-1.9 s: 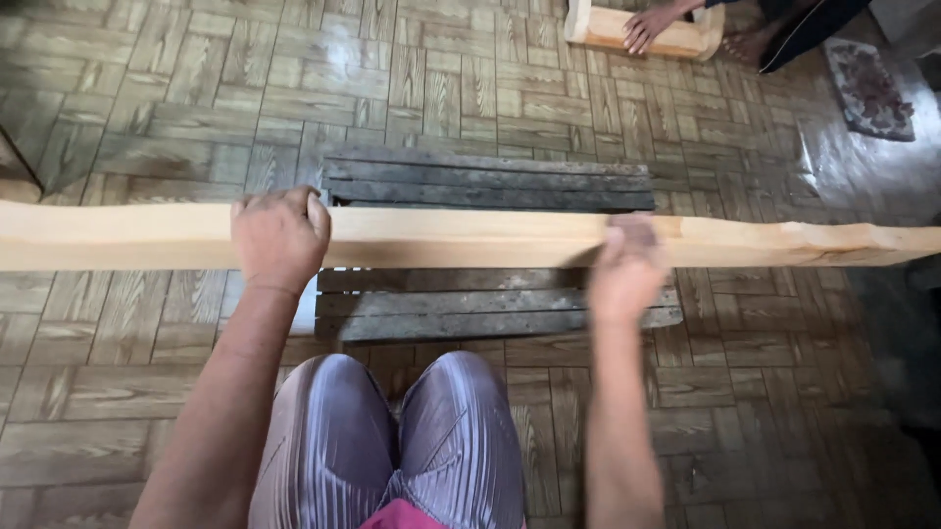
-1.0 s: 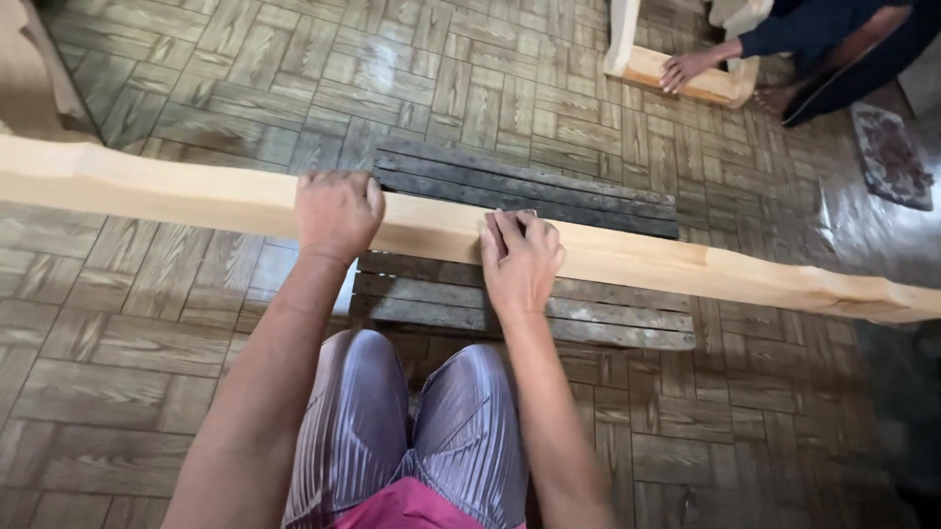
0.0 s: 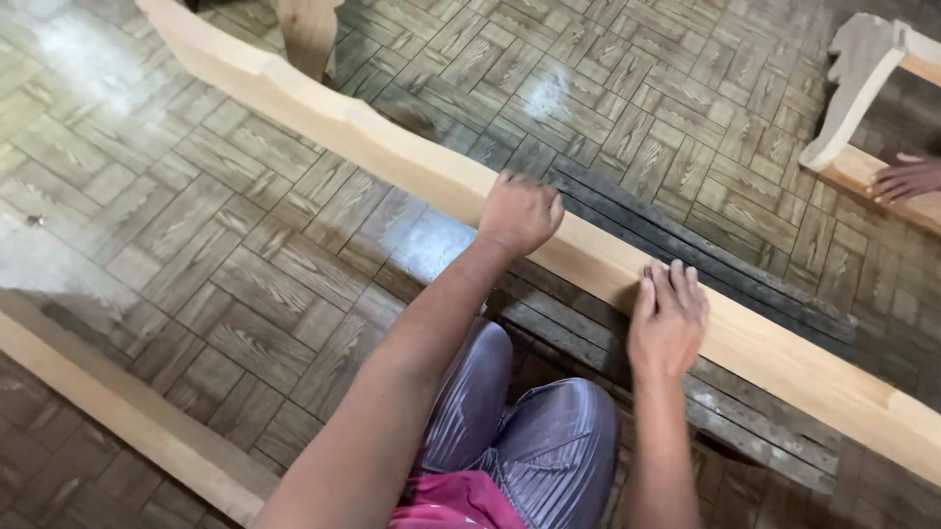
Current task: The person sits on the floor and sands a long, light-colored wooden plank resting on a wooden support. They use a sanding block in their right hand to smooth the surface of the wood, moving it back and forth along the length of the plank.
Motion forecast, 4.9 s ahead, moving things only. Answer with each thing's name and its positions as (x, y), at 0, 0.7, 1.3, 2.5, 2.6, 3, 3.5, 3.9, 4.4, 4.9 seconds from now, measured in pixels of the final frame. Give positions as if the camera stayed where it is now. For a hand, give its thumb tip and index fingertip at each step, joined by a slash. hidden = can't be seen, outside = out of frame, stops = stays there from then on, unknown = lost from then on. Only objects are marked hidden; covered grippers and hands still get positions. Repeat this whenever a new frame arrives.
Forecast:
long light wooden plank: (573, 250) (604, 271) (629, 278) (641, 283) (642, 282) (633, 277) (620, 264) (601, 260) (590, 254) (578, 254)
reddish sanding block: (666, 279) (706, 300) (927, 429) (931, 422) (888, 387) (799, 365) (789, 337) (740, 315) (720, 303) (796, 340)
left hand: (559, 198)/(541, 217) (557, 205)/(542, 212) (553, 203)/(546, 206) (553, 204)/(537, 215) (556, 201)/(537, 213) (559, 201)/(536, 204) (544, 190)/(528, 207) (489, 174)/(476, 190) (484, 166)/(461, 192) (583, 215)/(557, 224)
right hand: (647, 281)/(656, 265) (681, 305)/(687, 289) (923, 419)/(933, 418) (927, 407)/(931, 405) (878, 380)/(874, 366) (745, 363)/(794, 326) (752, 355)/(782, 314) (704, 333)/(735, 294) (678, 310)/(711, 276) (761, 343)/(786, 322)

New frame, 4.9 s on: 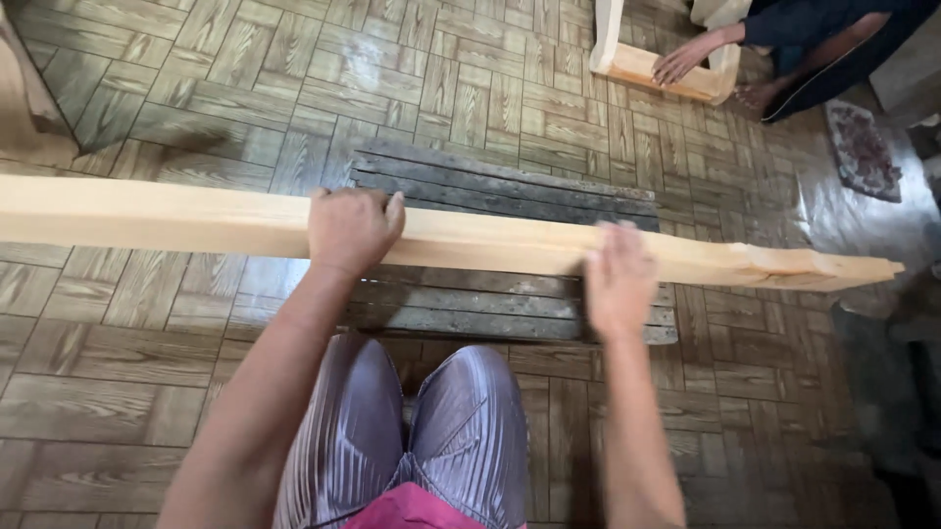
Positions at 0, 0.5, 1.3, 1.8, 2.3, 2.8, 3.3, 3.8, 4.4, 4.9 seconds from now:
long light wooden plank: (412, 237) (402, 240) (394, 241) (384, 240) (407, 239) (415, 237) (420, 239) (421, 238) (408, 238) (408, 237)
reddish sanding block: (616, 241) (460, 226) (496, 227) (603, 239) (549, 247) (631, 243) (647, 248) (652, 234) (618, 241) (689, 250)
left hand: (399, 198)/(379, 215) (396, 204)/(379, 217) (397, 203)/(384, 217) (397, 199)/(379, 228) (395, 201)/(376, 218) (391, 199)/(374, 217) (389, 204)/(373, 220) (412, 202)/(388, 214) (459, 211)/(430, 223) (457, 211)/(431, 224)
right hand: (592, 255)/(604, 228) (441, 249)/(445, 213) (491, 252)/(488, 220) (574, 248)/(614, 218) (532, 265)/(544, 228) (617, 254)/(618, 231) (649, 259)/(646, 242) (691, 228)/(688, 227) (633, 228)/(629, 219) (685, 252)/(678, 235)

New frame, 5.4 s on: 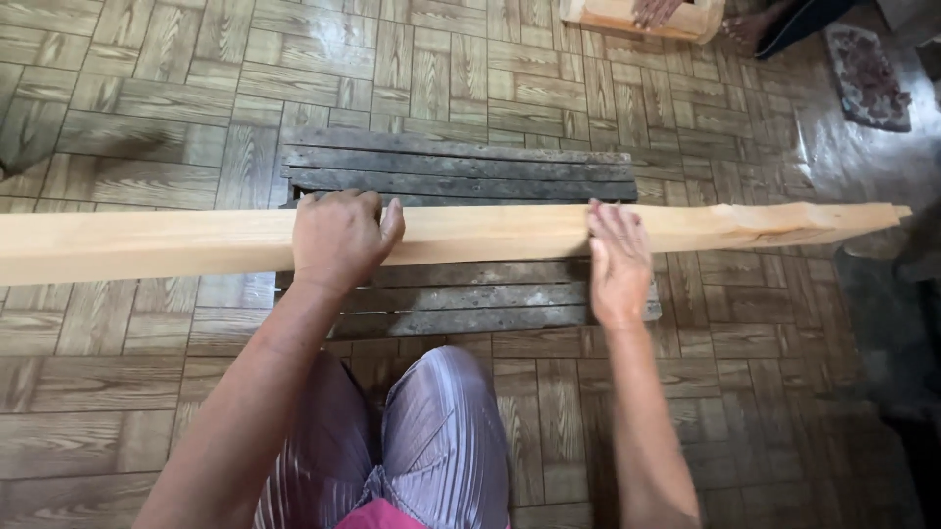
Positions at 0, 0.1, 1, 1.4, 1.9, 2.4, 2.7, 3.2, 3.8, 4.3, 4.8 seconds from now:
reddish sanding block: (607, 217) (642, 209) (623, 215) (596, 212) (605, 209) (568, 213) (669, 217) (595, 223) (568, 202) (666, 220) (463, 214)
right hand: (591, 240)/(585, 219) (636, 225)/(626, 207) (623, 222)/(612, 205) (587, 229)/(590, 198) (585, 213)/(605, 187) (577, 215)/(583, 203) (664, 215)/(655, 205) (584, 235)/(575, 224) (559, 218)/(560, 193) (660, 218)/(657, 204) (449, 215)/(441, 193)

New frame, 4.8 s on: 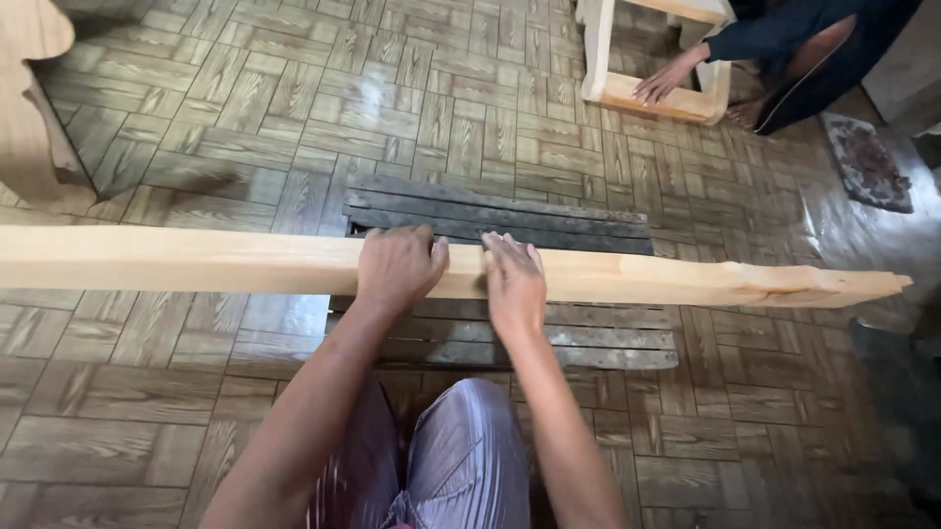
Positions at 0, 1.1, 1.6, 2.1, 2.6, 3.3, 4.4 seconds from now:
long light wooden plank: (397, 267) (393, 267) (381, 264) (362, 258) (359, 268) (358, 268) (370, 260)
reddish sanding block: (500, 256) (330, 251) (336, 241) (416, 251) (166, 234) (130, 243) (434, 249)
left hand: (445, 241)/(425, 249) (349, 271)/(357, 246) (352, 264)/(369, 249) (431, 260)/(438, 255) (191, 246)/(178, 224) (158, 254)/(175, 220) (441, 269)/(455, 244)
right hand: (488, 256)/(482, 237) (540, 245)/(543, 251) (547, 248)/(553, 253) stops

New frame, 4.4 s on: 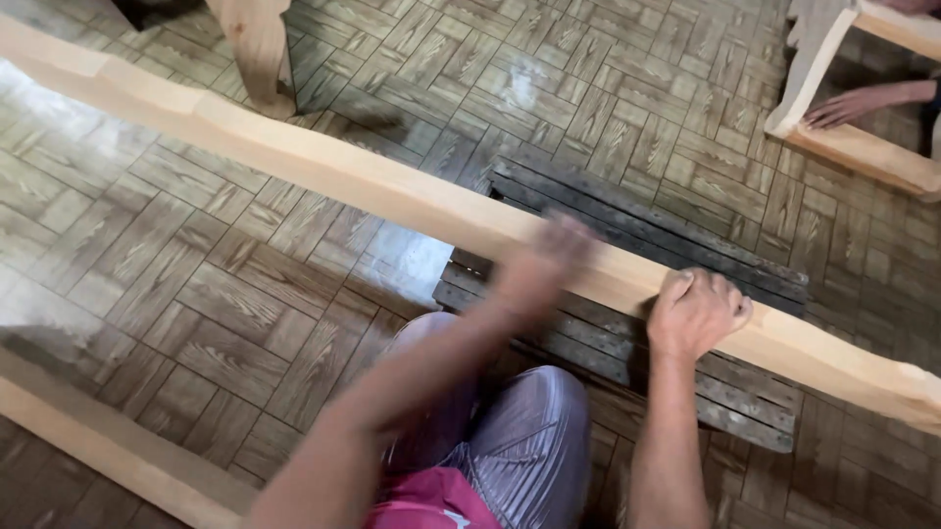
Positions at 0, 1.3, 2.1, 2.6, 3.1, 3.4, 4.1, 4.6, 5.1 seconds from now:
long light wooden plank: (500, 231) (493, 236) (498, 239) (506, 244) (510, 246) (516, 244) (512, 246) (522, 251) (513, 246)
reddish sanding block: (569, 238) (555, 244) (605, 257) (413, 193) (707, 291) (554, 233) (742, 310) (517, 230) (631, 260)
left hand: (568, 259)/(592, 240) (566, 272)/(586, 243) (616, 287)/(632, 264) (428, 206)/(431, 183) (709, 315)/(738, 300) (565, 261)/(580, 251) (755, 345)/(766, 329) (526, 259)/(538, 249) (635, 285)/(652, 282)
right hand: (685, 276)/(685, 282) (694, 288)/(685, 285) (693, 284)/(681, 284) (787, 317)/(799, 313) (811, 326)/(809, 310) (802, 325)/(792, 315) stops

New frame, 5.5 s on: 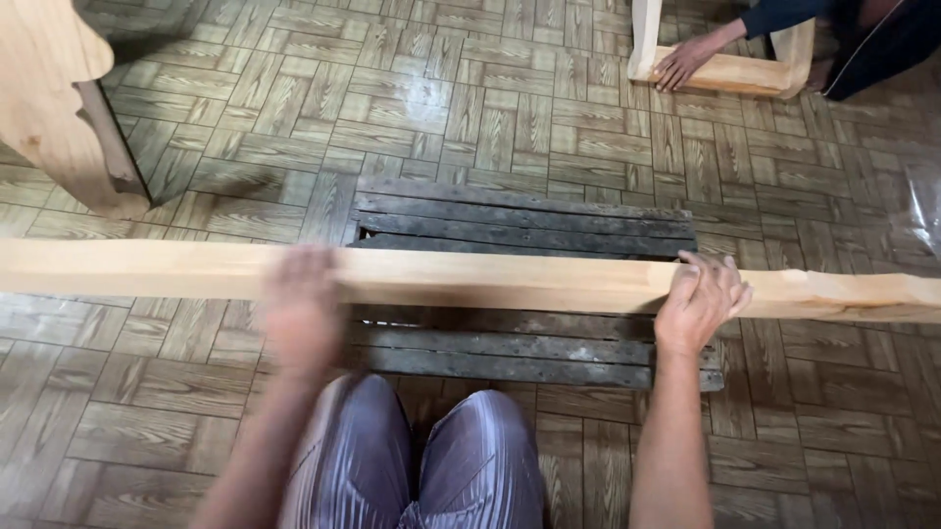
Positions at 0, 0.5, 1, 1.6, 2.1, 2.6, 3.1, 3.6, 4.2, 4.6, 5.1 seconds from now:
reddish sanding block: (309, 267) (577, 274) (542, 267) (715, 288) (727, 281) (601, 275) (723, 278) (634, 275) (723, 285) (727, 282) (661, 277)
left hand: (338, 284)/(337, 255) (577, 302)/(581, 243) (412, 242)/(402, 202) (428, 246)/(410, 258) (426, 246)/(408, 259) (424, 245)/(404, 264) (419, 242)/(404, 261) (421, 247)/(400, 264) (427, 308)/(397, 266) (418, 309)/(396, 270) (341, 306)/(331, 270)
right hand: (691, 268)/(679, 256) (596, 266)/(604, 230) (517, 295)/(528, 257) (703, 291)/(706, 273) (715, 278)/(708, 265) (586, 286)/(583, 271) (707, 274)/(710, 260) (613, 285)/(610, 270) (671, 313)/(723, 266) (674, 311)/(716, 263) (608, 308)/(642, 262)

